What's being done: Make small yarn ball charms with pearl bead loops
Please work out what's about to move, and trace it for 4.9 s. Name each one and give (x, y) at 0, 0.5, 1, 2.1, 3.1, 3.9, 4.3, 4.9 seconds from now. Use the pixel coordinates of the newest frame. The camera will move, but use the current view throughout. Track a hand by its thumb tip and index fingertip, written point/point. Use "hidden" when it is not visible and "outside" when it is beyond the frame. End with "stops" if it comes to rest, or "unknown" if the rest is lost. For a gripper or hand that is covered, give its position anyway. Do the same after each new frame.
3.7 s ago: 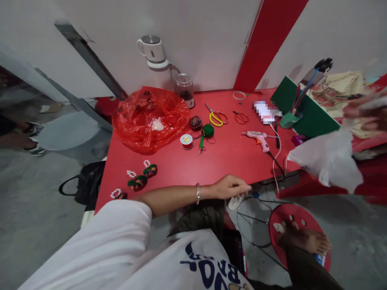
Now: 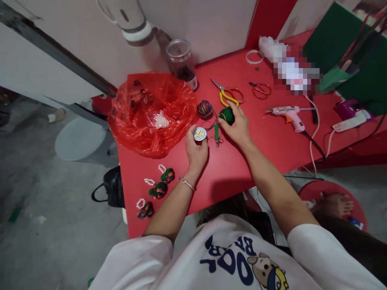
spool of red thread: (200, 136) (196, 135) (201, 135) (199, 136) (224, 117) (237, 110) (224, 119) (219, 87)
left hand: (205, 139)/(196, 126) (206, 134)/(191, 126) (203, 133)/(191, 127) (189, 129)/(200, 129) (218, 138)/(212, 140) (210, 136)/(202, 146) unknown
right hand: (218, 117)/(225, 97) (224, 115)/(230, 98) (211, 140)/(204, 127) (218, 132)/(212, 123) (230, 113)/(221, 121) (248, 102)/(233, 114) (230, 114)/(223, 121) (211, 94)/(219, 83)

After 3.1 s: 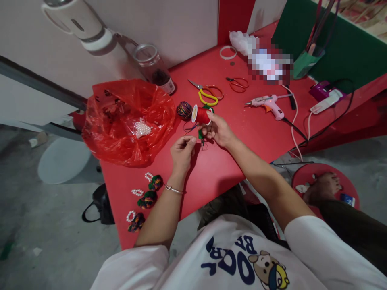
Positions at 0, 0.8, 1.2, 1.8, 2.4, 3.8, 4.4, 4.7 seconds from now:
spool of red thread: (202, 115) (214, 106) (203, 117) (192, 86) (187, 92) stops
multicolored yarn ball: (184, 110) (184, 110) (184, 110) (184, 110) (182, 111) (171, 142) (170, 140) (180, 136)
left hand: (198, 137)/(195, 140) (189, 136)/(185, 147) unknown
right hand: (206, 110)/(200, 119) (222, 97)/(211, 110) (206, 112)/(203, 119) (185, 94)/(192, 82) (181, 115)/(181, 105) (217, 127)/(214, 127) (237, 114)/(231, 116) (224, 155)/(223, 149)

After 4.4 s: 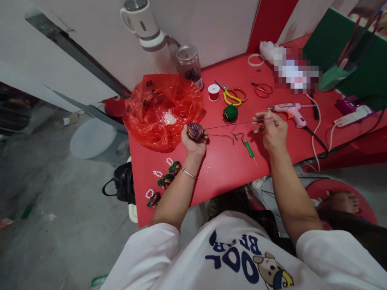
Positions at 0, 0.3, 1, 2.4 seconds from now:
multicolored yarn ball: (195, 131) (203, 129) (208, 130) (207, 132)
left hand: (183, 122)/(198, 127) (198, 121)/(195, 122) (213, 132)/(207, 122) (214, 136)/(207, 121)
right hand: (264, 114)/(256, 117) (244, 151)/(243, 146) (232, 137)/(234, 139) (321, 157)/(316, 156)

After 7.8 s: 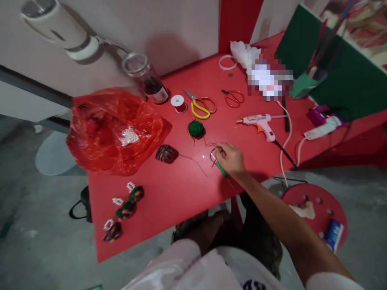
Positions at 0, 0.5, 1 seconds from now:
right hand: (219, 149)/(214, 149) (218, 144)/(218, 140) (229, 224)/(225, 216)

